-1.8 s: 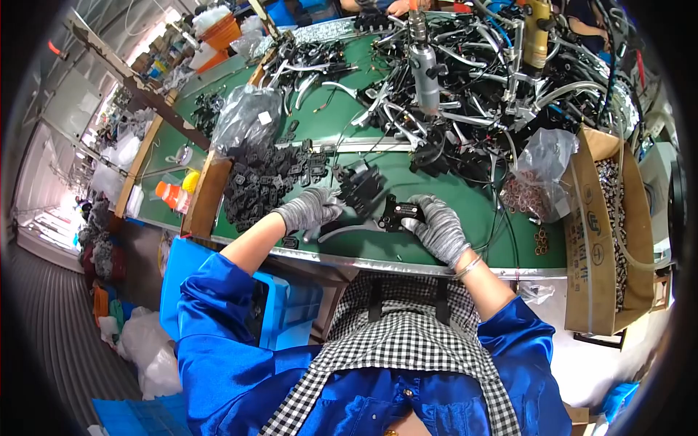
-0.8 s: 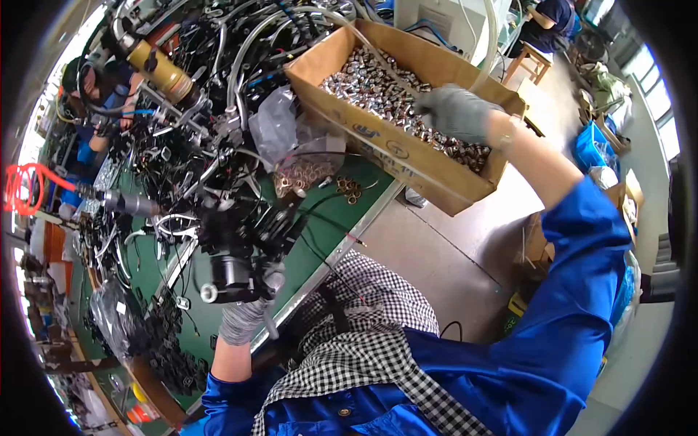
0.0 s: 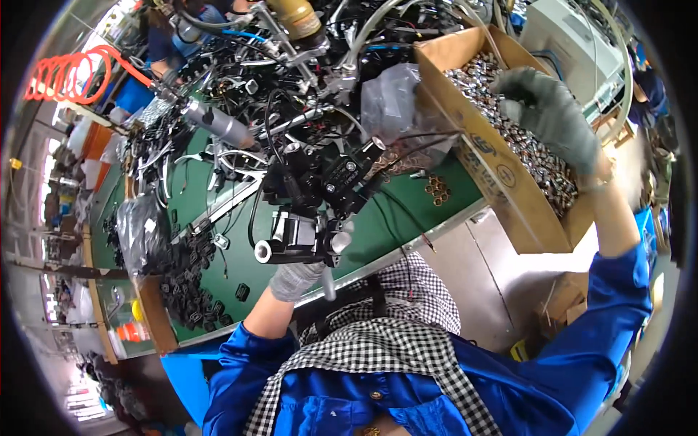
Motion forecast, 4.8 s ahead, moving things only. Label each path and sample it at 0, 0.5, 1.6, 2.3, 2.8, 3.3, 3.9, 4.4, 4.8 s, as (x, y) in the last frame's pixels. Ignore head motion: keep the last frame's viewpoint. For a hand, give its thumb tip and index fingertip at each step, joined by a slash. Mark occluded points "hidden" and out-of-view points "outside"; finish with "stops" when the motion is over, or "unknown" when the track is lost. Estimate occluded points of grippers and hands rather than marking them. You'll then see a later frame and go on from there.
bunch of black brake lever assemblies: (314, 205) (305, 213) (310, 219) (316, 220) (319, 219) (319, 209) (327, 219) (337, 217) (331, 222)
silver banjo bolt with copper washers: hidden (376, 142) (389, 148) (400, 163) (396, 166) (395, 155) hidden hidden hidden
silver banjo bolt with copper washers: hidden hidden hidden hidden hidden hidden (310, 179) (321, 174) (326, 171)
left hand: (348, 237)/(338, 209) (314, 246)/(339, 225) (294, 236)/(330, 221) (302, 228)/(324, 223) (316, 226)/(333, 212) (318, 270)/(321, 230) (342, 279)/(345, 244) (339, 276)/(339, 239) (321, 256)/(335, 238)
right hand: (506, 111)/(499, 93) (389, 152)/(390, 118) (397, 159)/(394, 132) (412, 166)/(412, 159) (489, 96)/(488, 96) (494, 73)/(489, 60) (332, 174)/(307, 161) (336, 165)/(350, 146) (360, 151)/(376, 146)

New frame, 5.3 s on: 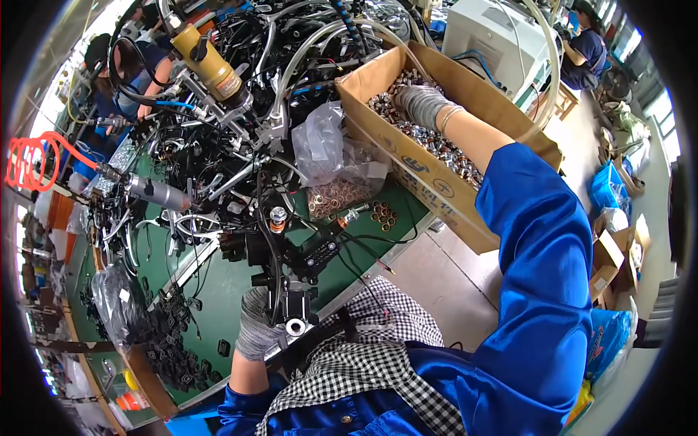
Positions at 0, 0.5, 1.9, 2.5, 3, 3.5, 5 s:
bunch of black brake lever assemblies: (284, 262) (276, 245) (256, 245) (236, 250) (70, 223) (98, 207) (107, 226)
silver banjo bolt with copper washers: (348, 219) (323, 185) hidden hidden hidden hidden hidden
silver banjo bolt with copper washers: (278, 218) (262, 184) hidden (246, 207) hidden hidden hidden
silver banjo bolt with copper washers: hidden hidden (262, 260) (269, 233) hidden hidden hidden
left hand: (275, 299)/(289, 281) (291, 285)/(280, 266) (263, 286)/(251, 286) (223, 297)/(214, 286) (82, 230)/(82, 240) (94, 211)/(92, 216) (158, 222)/(155, 214)
right hand: (406, 113)/(403, 108) (409, 42)/(403, 54) (255, 257)/(272, 230) (272, 216)/(281, 227) (297, 303)/(305, 301) (310, 282)/(319, 282) (307, 318)/(309, 310)

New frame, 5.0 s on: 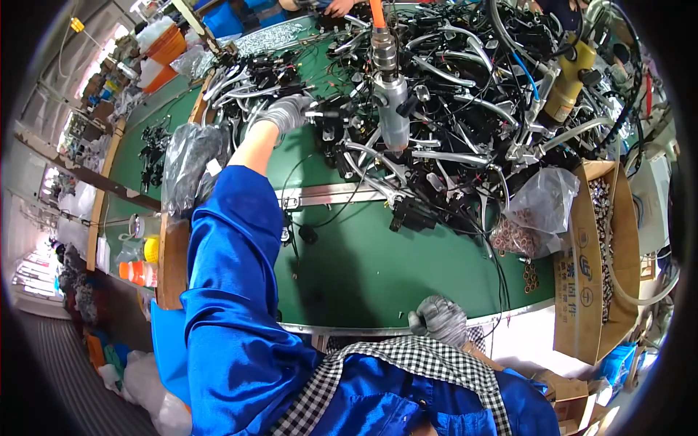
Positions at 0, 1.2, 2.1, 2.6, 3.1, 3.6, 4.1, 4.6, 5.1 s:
brake master cylinder with silver lever: hidden (428, 250) (403, 244) (422, 238) (421, 242) (421, 242) hidden hidden hidden
brake master cylinder with silver lever: hidden (442, 257) (452, 254) (458, 257) (447, 263) stops
brake master cylinder with silver lever: hidden (449, 276) (442, 291) (459, 292) (456, 292) stops
black reservoir cap: (313, 297) (313, 297) (313, 297) (313, 297) (310, 294) (325, 274) (385, 258) (425, 250) (447, 265)
black rubber diaphragm gasket: hidden hidden hidden hidden hidden hidden (294, 260) (406, 249) (427, 261)
left hand: (305, 119)/(304, 109) (414, 281)/(397, 261) (406, 270)/(406, 251) (415, 257)/(409, 243) (270, 303)/(261, 297) (273, 268)/(261, 266) (313, 262)/(311, 251) (420, 253)/(418, 233) (437, 264)/(439, 244)
right hand: (413, 315)/(423, 311) (465, 279)/(473, 270) (453, 303)/(462, 276) (470, 291)/(467, 272) (322, 289)/(312, 280) (332, 268)/(326, 257) (394, 247)/(387, 237) (442, 250)/(434, 239) (462, 265)/(455, 249)

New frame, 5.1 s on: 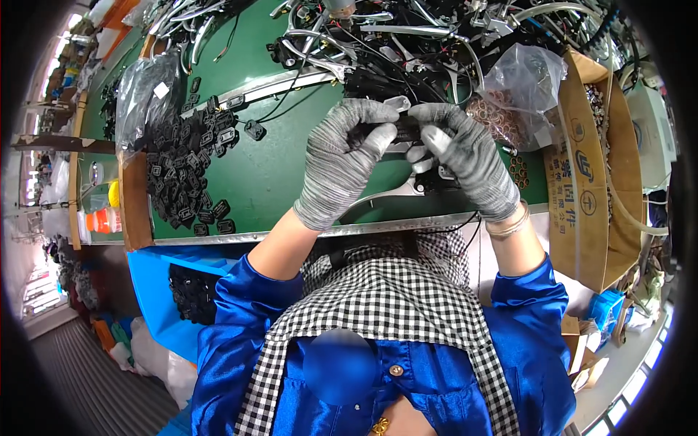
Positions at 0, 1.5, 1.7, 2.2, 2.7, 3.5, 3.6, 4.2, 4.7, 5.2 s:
black reservoir cap: (404, 129) (398, 110) (388, 114) hidden hidden hidden hidden hidden (396, 113) (396, 113)
black reservoir cap: (255, 131) (255, 131) (255, 131) (258, 128) (266, 137) (377, 107) (389, 112) (433, 147) (432, 137) (442, 126)
black rubber diaphragm gasket: hidden hidden hidden hidden hidden (352, 113) (363, 116) (409, 145) hidden hidden
left hand: (393, 134)/(394, 111) (378, 135)/(371, 110) (372, 139)/(369, 116) (271, 165)/(264, 157) (214, 138)/(209, 132) (372, 112)/(365, 94) (384, 119)/(379, 103) (422, 155)/(421, 127) (413, 153)/(409, 130) (393, 157)/(396, 140)
right hand: (425, 132)/(415, 115) (405, 102)/(401, 92) (401, 107)/(392, 97) (269, 126)/(275, 115) (274, 131)/(272, 121) (399, 106)/(390, 98) (405, 121)/(397, 111) (452, 146)/(447, 129) (447, 136)/(446, 126) (453, 124)/(452, 117)

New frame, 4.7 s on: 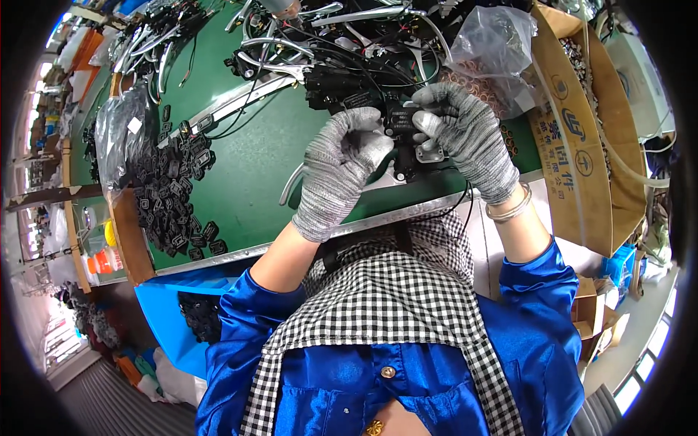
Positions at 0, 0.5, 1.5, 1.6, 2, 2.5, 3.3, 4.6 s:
black reservoir cap: (401, 120) (413, 106) hidden hidden hidden hidden (417, 107) (417, 107)
black reservoir cap: hidden hidden (210, 141) (211, 145) (218, 148) (321, 131) (426, 162) (423, 151)
black rubber diaphragm gasket: hidden hidden hidden hidden hidden (301, 144) (389, 163) hidden
left hand: (385, 141)/(377, 117) (369, 148)/(369, 129) (223, 215)/(215, 208) (191, 210)/(183, 205) (188, 180)/(178, 179) (312, 145)/(303, 117) (411, 169)/(407, 144) (413, 179)/(400, 143)
right hand: (417, 116)/(416, 106) (425, 102)/(424, 94) (212, 151)/(206, 138) (215, 151)/(209, 137) (219, 144)/(216, 137) (322, 122)/(317, 115) (454, 151)/(444, 134) (433, 145)/(433, 133)

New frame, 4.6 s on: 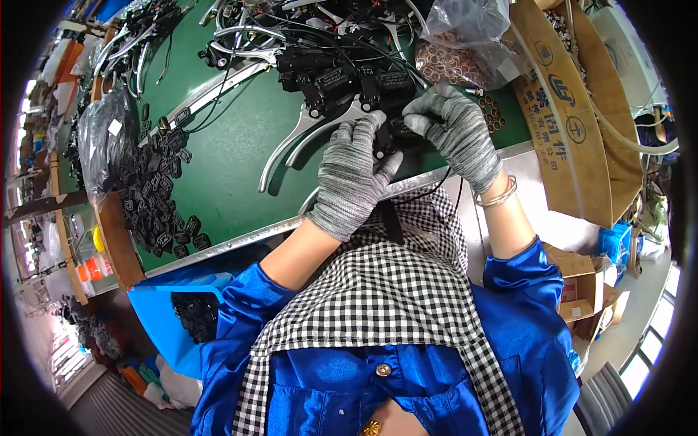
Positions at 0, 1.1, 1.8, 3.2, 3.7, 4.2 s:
brake master cylinder with silver lever: (384, 140) (398, 130) (403, 125) (401, 122) (400, 120) (422, 130)
black reservoir cap: (404, 128) (408, 125) hidden (412, 111) (410, 109) (445, 119)
gold pneumatic screwdriver: hidden hidden (467, 26) (455, 14) outside outside
left hand: (395, 157)/(379, 120) (408, 140)/(390, 107) (413, 132)/(394, 101) (411, 128)/(390, 99) (409, 124)/(378, 91) (362, 110)/(349, 98)

